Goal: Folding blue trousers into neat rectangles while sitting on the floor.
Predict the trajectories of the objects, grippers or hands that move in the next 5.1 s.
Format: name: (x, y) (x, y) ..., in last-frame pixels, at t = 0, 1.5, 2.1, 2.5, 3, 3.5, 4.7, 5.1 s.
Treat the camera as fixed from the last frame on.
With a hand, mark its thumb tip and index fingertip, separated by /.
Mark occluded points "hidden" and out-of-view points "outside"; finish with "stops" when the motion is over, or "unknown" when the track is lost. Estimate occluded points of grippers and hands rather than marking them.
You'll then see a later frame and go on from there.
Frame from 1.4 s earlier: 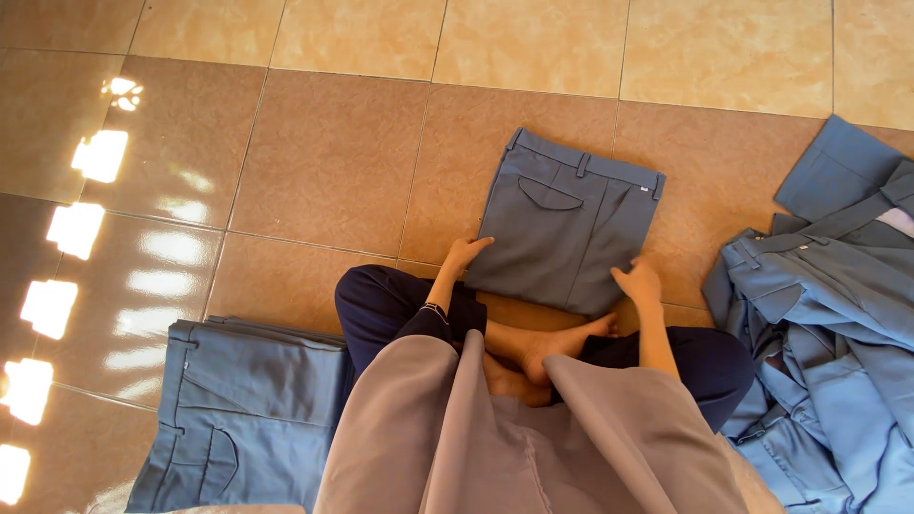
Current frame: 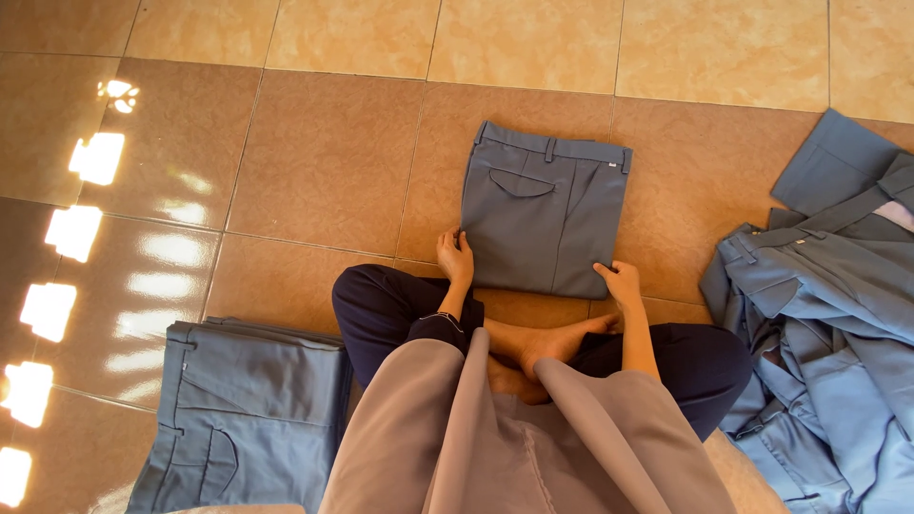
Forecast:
folded blue trousers: (544, 213) (531, 214) (534, 214) (533, 213) (535, 217) (540, 233) (470, 220) (368, 241)
left hand: (463, 233)/(459, 229) (472, 226)/(453, 223) (479, 251)/(466, 246) (477, 259)/(460, 249) (483, 228)/(458, 215) (485, 220)/(477, 223) (387, 226)/(383, 230) (277, 274)/(283, 281)
right hand: (597, 266)/(600, 267) (594, 262)/(597, 262) (590, 264)/(595, 267) (600, 261)/(611, 258) (578, 238)/(606, 238) (588, 232)/(595, 234) (532, 212)/(548, 203) (427, 218)/(437, 206)

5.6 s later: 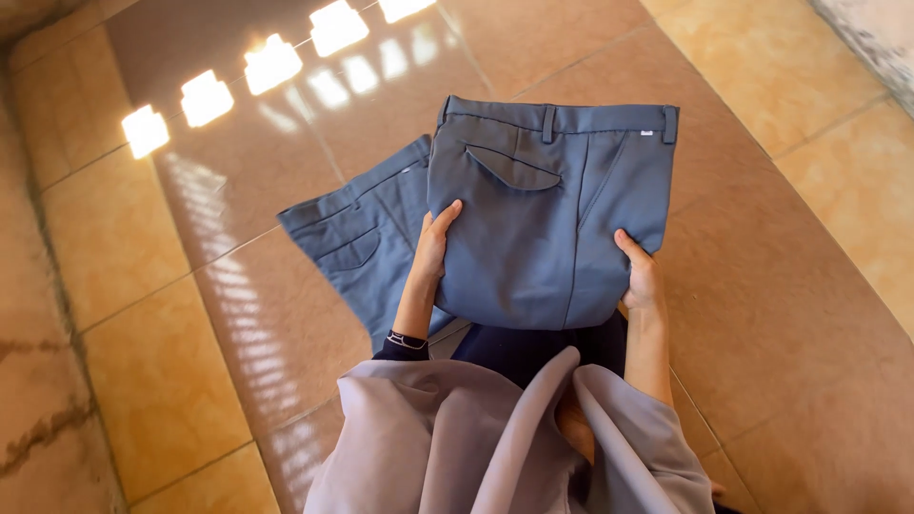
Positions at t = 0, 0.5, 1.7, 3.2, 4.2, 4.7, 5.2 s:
folded blue trousers: (546, 214) (444, 198) (392, 235) (388, 228) stops
left hand: (459, 200)/(448, 204) (331, 212)/(331, 220) (352, 282)/(340, 286) (360, 241)/(331, 229) (509, 197)/(491, 165) (630, 234)/(630, 194) (754, 335)/(772, 296)
right hand: (622, 225)/(626, 214) (494, 198)/(500, 181) (447, 238)/(458, 240) (386, 227)/(383, 203) (546, 199)/(571, 168) (683, 267)/(728, 249) (805, 404)/(865, 409)

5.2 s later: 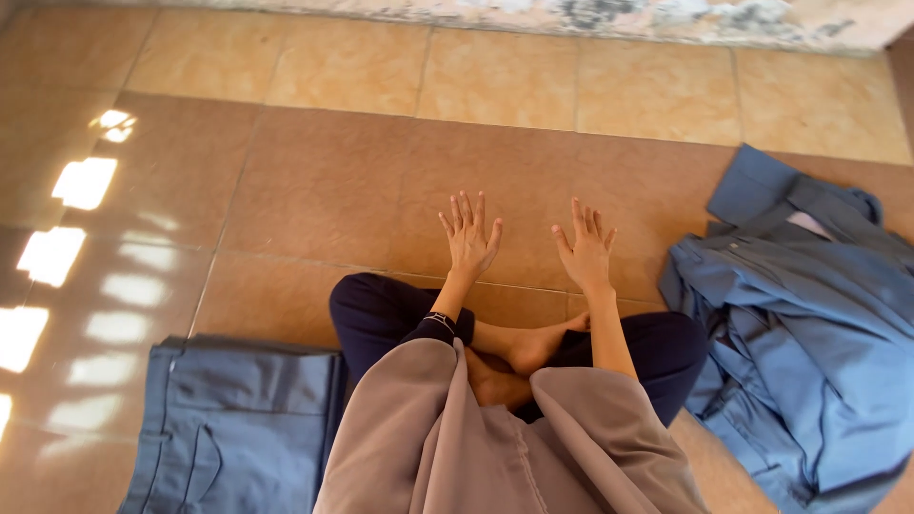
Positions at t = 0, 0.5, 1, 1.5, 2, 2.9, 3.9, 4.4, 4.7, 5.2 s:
loose blue trousers: (814, 314) (814, 314) (814, 314) (814, 314) (808, 309) (795, 308) (781, 311) (723, 237) (635, 196) (535, 213)
left hand: (500, 222)/(481, 193) (629, 243)/(618, 208) (716, 296)/(719, 261) (714, 315)/(721, 294) (709, 311)/(734, 257) (766, 314)/(782, 308) (728, 291)/(753, 248) (666, 231)/(680, 182) (566, 207)/(574, 163) (461, 232)/(461, 203)
right hand: (553, 227)/(573, 198) (684, 256)/(719, 240) (748, 309)/(785, 305) (752, 335)/(775, 335) (764, 321)/(757, 338) (746, 337)/(851, 366) (751, 396)/(828, 405) (665, 277)/(713, 264) (593, 230)/(622, 213) (556, 246)/(565, 226)

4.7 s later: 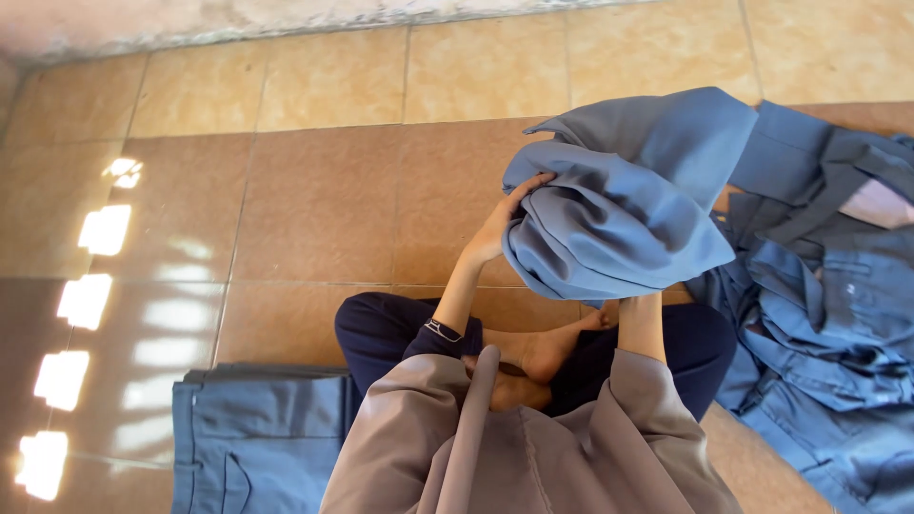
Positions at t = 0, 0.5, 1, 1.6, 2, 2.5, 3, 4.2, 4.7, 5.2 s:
loose blue trousers: (626, 196) (525, 216) (522, 217) (527, 224) (527, 223) (528, 197) (535, 245) (528, 237) (502, 225) (501, 237)
left hand: (543, 224)/(550, 174) (451, 246)/(449, 216) (456, 271)/(464, 237) (502, 213)/(468, 221) (479, 223)/(471, 214) (474, 213)/(477, 182) (498, 271)/(503, 260) (458, 222)/(456, 211) (466, 217)/(477, 230) (472, 240)/(465, 223)
right hand: (584, 236)/(615, 213) (552, 251)/(560, 228) (559, 256)/(568, 231) (567, 265)/(565, 253) (566, 266)/(568, 251) (623, 238)/(609, 230) (603, 229)/(591, 233) (611, 189)/(625, 198) (468, 236)/(469, 201) (518, 209)/(531, 175)

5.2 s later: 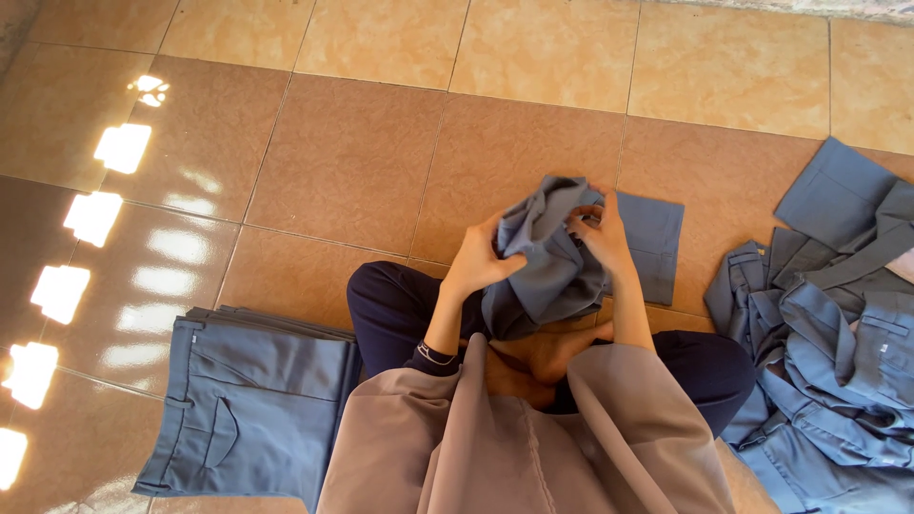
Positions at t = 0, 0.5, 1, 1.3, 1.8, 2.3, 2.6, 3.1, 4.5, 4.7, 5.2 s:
loose blue trousers: (554, 254) (562, 257) (543, 235) (537, 240) (533, 237) (530, 232) (530, 233) (587, 217) (550, 240) (541, 221) (511, 230)
left hand: (526, 256)/(522, 236) (513, 275)/(502, 274) (474, 208)/(478, 193) (436, 176)/(440, 161) (463, 180)/(456, 156) (455, 179)/(441, 153) (456, 180)/(440, 153) (453, 184)/(451, 178) (509, 225)/(508, 218) (503, 208)/(503, 204) (430, 161)/(431, 165)
right hand: (570, 220)/(590, 186) (641, 205)/(637, 195) (584, 194)/(590, 180) (548, 260)/(547, 216) (484, 324)/(513, 305) (487, 298)/(510, 285) (487, 294)/(499, 293) (700, 196)/(708, 181) (565, 267)/(568, 263) (563, 270)/(575, 266) (594, 259)/(598, 250)

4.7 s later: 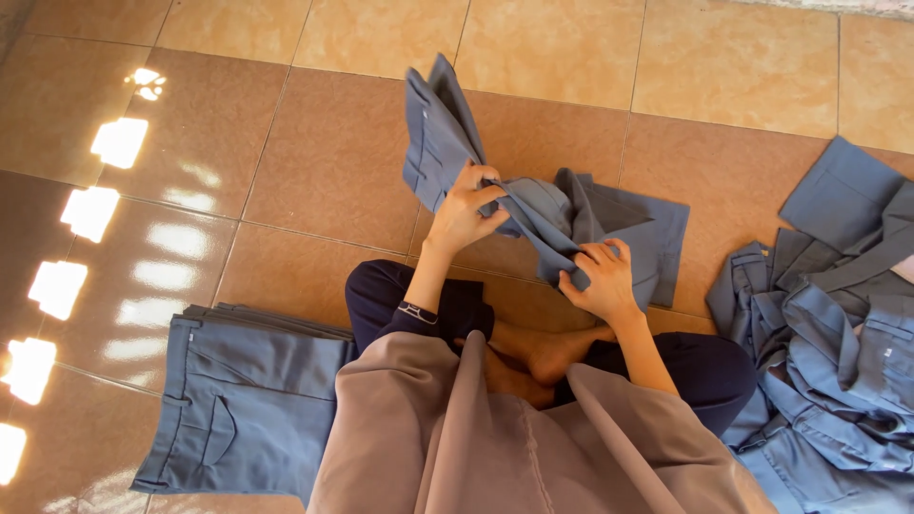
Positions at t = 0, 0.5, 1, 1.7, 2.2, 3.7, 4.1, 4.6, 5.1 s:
loose blue trousers: (540, 217) (509, 227) (542, 203) (580, 232) (547, 84) (460, 194) (461, 193) (438, 189) (435, 192)
left hand: (501, 205)/(501, 200) (425, 158)/(426, 162) (436, 158)/(425, 141) (465, 201)/(464, 200) (394, 77)/(381, 61) (400, 222)/(376, 209) (518, 256)/(489, 219) (457, 224)/(425, 200) (494, 235)/(499, 209)
right hand: (562, 267)/(574, 263) (594, 255)/(597, 246) (752, 218)/(756, 197) (749, 226)/(746, 208) (778, 184)/(788, 161) (612, 274)/(617, 256) (616, 275)/(630, 253) (614, 273)/(636, 257) (599, 274)/(609, 252)

